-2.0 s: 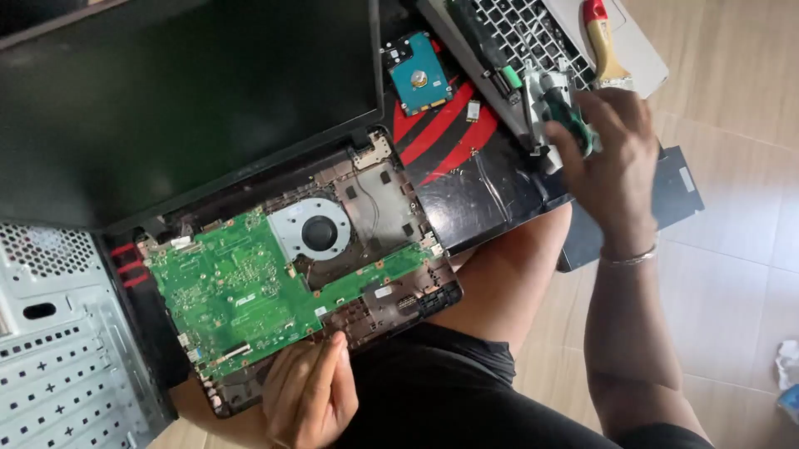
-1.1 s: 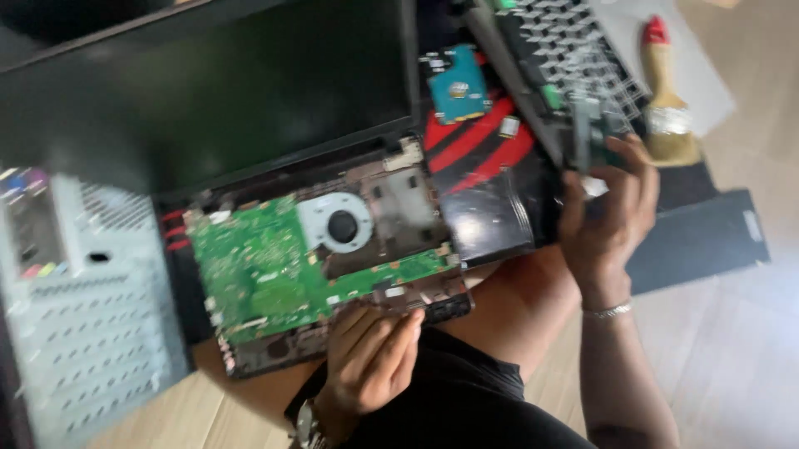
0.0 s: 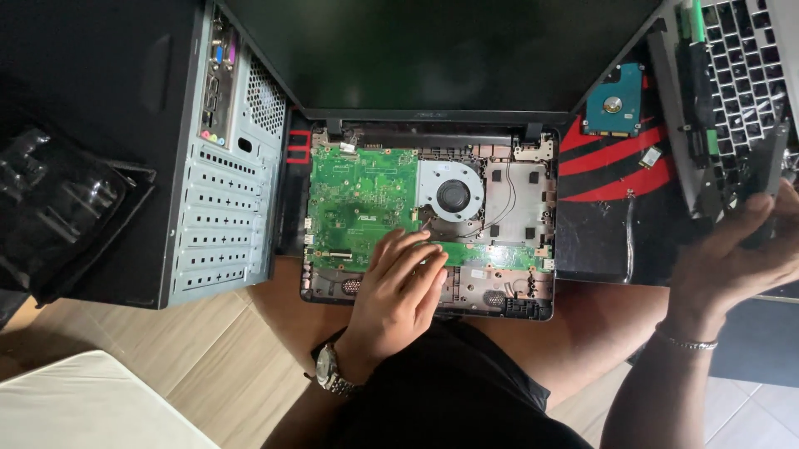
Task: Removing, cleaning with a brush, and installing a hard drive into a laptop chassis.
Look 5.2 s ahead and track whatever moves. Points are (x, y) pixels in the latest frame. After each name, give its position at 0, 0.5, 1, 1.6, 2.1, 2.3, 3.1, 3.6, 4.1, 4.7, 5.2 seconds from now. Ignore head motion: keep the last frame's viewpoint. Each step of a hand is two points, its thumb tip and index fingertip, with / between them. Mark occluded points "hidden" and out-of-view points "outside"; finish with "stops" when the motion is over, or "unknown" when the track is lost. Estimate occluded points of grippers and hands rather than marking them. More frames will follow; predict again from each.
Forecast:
silver metal hard drive caddy: (759, 175) (788, 193) (521, 306) (468, 306) (477, 294) (508, 300) (482, 297) (469, 293) (452, 326) (454, 315) (459, 322)
wooden paintbrush with red tip: outside outside outside outside (729, 340) (588, 408) (528, 418) (553, 393) (554, 399) (553, 384) (562, 378)
left hand: (443, 272)/(443, 257) (456, 283)/(457, 269) (527, 366)/(522, 262) (479, 352)/(456, 245) (495, 330)/(477, 254) (524, 345)/(507, 285) (475, 327)/(460, 298) (462, 361)/(452, 304) (481, 348)/(471, 285) (371, 312)/(482, 257) (387, 332)/(493, 255)
right hand: (770, 197)/(776, 191) outside (532, 380)/(547, 383) outside (710, 328)/(723, 319) (552, 362)/(536, 341) (542, 415)/(515, 388) (552, 350)/(533, 333) (492, 385)/(481, 346) (525, 390)/(547, 373) (559, 426)/(528, 387)

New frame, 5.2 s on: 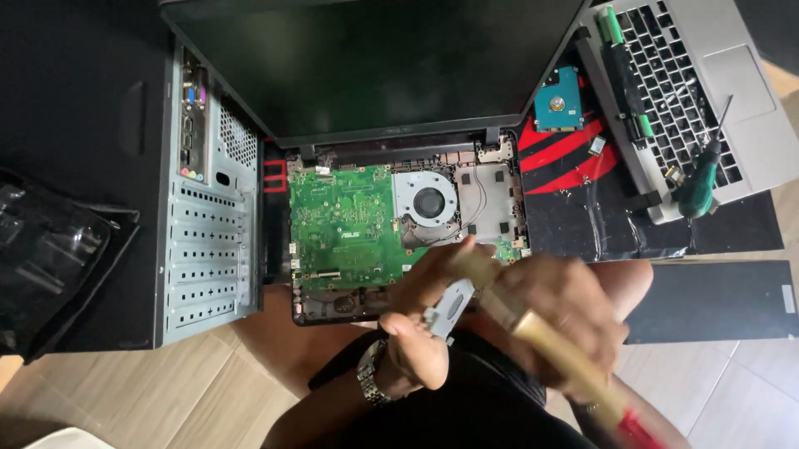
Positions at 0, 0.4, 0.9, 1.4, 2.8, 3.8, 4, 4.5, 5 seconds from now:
silver metal hard drive caddy: (449, 307) (456, 298) (436, 291) (439, 286) (393, 265) (445, 265) (436, 266) (448, 275) (460, 285)
wooden paintbrush with red tip: (549, 343) (519, 398) (510, 349) (553, 324) (541, 317) (541, 359) (533, 345) (561, 322) (580, 309)
left hand: (384, 323)/(471, 240) (379, 327)/(479, 248) (396, 294)/(457, 236) (373, 260)/(466, 240) (284, 251)/(360, 210) (375, 277)/(462, 197) (398, 273)/(447, 189) (457, 319)/(464, 208) (472, 359)/(464, 215)
right hand: (552, 385)/(521, 358) (512, 388)/(482, 345) (463, 320)/(482, 307) (469, 334)/(466, 307) (488, 326)/(480, 300) (494, 310)/(495, 292) (488, 296)/(481, 288) (519, 333)/(513, 297) (512, 278)/(520, 259)

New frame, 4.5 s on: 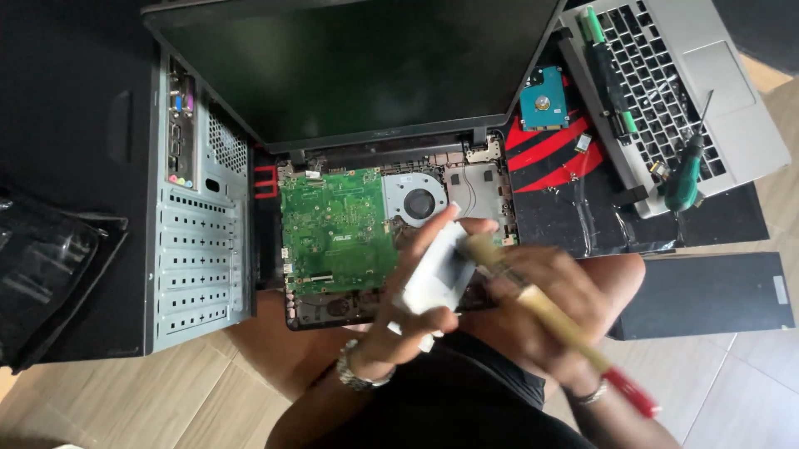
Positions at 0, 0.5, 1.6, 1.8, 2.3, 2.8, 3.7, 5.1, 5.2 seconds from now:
silver metal hard drive caddy: (437, 274) (450, 285) (440, 280) (427, 272) (440, 286) (455, 296) (388, 299) (487, 253) (465, 262)
wooden paintbrush with red tip: (552, 318) (569, 305) (548, 337) (554, 301) (592, 300) (588, 310) (775, 195) (731, 156) (731, 156)
left hand: (446, 317)/(451, 208) (463, 357)/(452, 216) (456, 362)/(445, 214) (425, 341)/(423, 203) (443, 296)/(453, 221) (460, 322)/(467, 244) (400, 355)/(377, 222) (474, 302)/(443, 235) (436, 280)/(420, 241)
right hand: (510, 330)/(504, 296) (502, 276)/(509, 257) (533, 343)/(549, 288) (504, 297)/(488, 281) (518, 295)/(513, 287) (619, 286)/(612, 291) (706, 203)/(725, 198) (521, 276)/(513, 282) (508, 276)/(502, 278)

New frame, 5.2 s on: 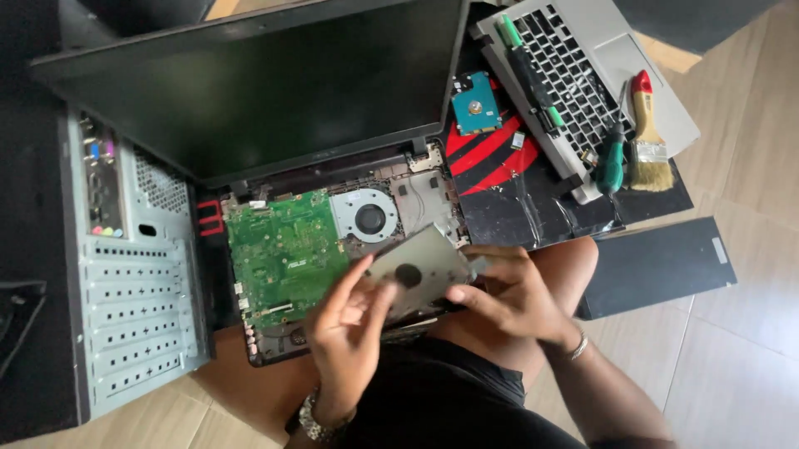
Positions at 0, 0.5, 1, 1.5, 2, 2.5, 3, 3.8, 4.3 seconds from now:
silver metal hard drive caddy: (421, 271) (331, 249) stops
wooden paintbrush with red tip: (647, 133) (647, 133) (647, 133) (647, 133) (647, 133) (644, 133) (737, 164) (490, 317) (479, 326)
2.5-inch hard drive with teal circuit board: (473, 104) (471, 105) (476, 106) (505, 165) (438, 269) (391, 283) (386, 278) (398, 317) (385, 318)
left hand: (391, 293)/(370, 257) (308, 267)/(287, 251) (328, 274)/(299, 258) (340, 283)/(312, 262) (448, 309)/(416, 234) (389, 300)/(367, 239) (363, 292)/(362, 226) (380, 305)/(409, 255) (360, 300)/(403, 248)
right hand: (456, 280)/(454, 282) (468, 132)/(491, 112) (465, 130)/(489, 121) (519, 194)/(518, 187) (466, 324)/(456, 284) (637, 155)/(658, 163) (696, 179)/(701, 179) (449, 333)/(434, 316) (430, 326)/(415, 307)

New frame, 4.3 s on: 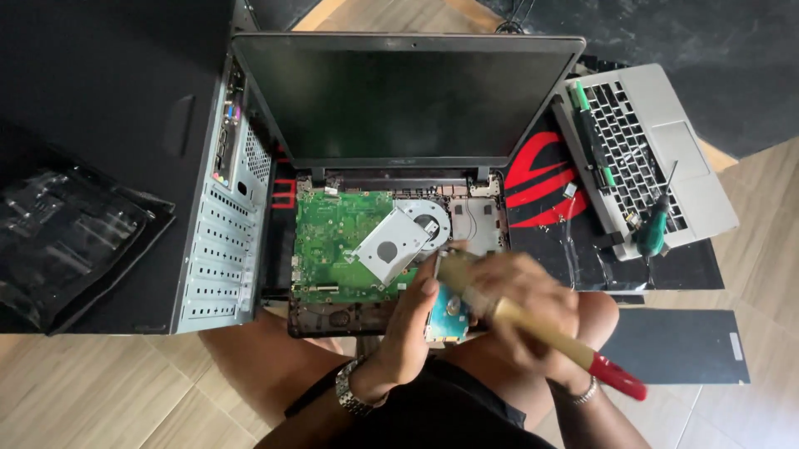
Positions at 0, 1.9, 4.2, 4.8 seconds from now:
wooden paintbrush with red tip: (539, 327) (565, 331) (556, 354) (531, 313)
2.5-inch hard drive with teal circuit board: (447, 306) (449, 294) (416, 295) (424, 294)
left hand: (433, 282)/(469, 251) (455, 326)/(450, 249) (414, 344)/(391, 235) (406, 277)/(452, 254)
right hand: (496, 316)/(481, 300) (488, 322)/(485, 313) (500, 349)/(481, 331) (473, 312)/(454, 322)

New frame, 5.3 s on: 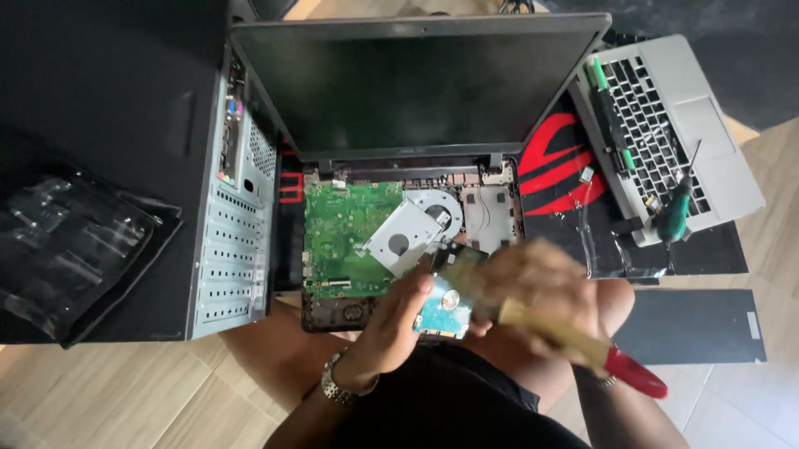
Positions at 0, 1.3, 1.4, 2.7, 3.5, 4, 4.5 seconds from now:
wooden paintbrush with red tip: (552, 328) (567, 331) (577, 281) (542, 316) (513, 355) (513, 354) (531, 331)
2.5-inch hard drive with teal circuit board: (449, 293) (454, 291) (450, 287) (438, 296) (406, 278) (411, 280) (427, 289)
left hand: (428, 283)/(457, 253) (434, 278)/(459, 239) (436, 280)/(466, 242) (416, 297)/(457, 269) (365, 270)/(426, 229) (372, 271)/(429, 231) (411, 294)/(451, 237)
right hand: (516, 346)/(478, 318) (549, 308)/(504, 262) (547, 287)/(507, 244) (489, 313)/(478, 316) (475, 337)/(450, 326) (473, 339)/(458, 327) (476, 317)/(465, 298)

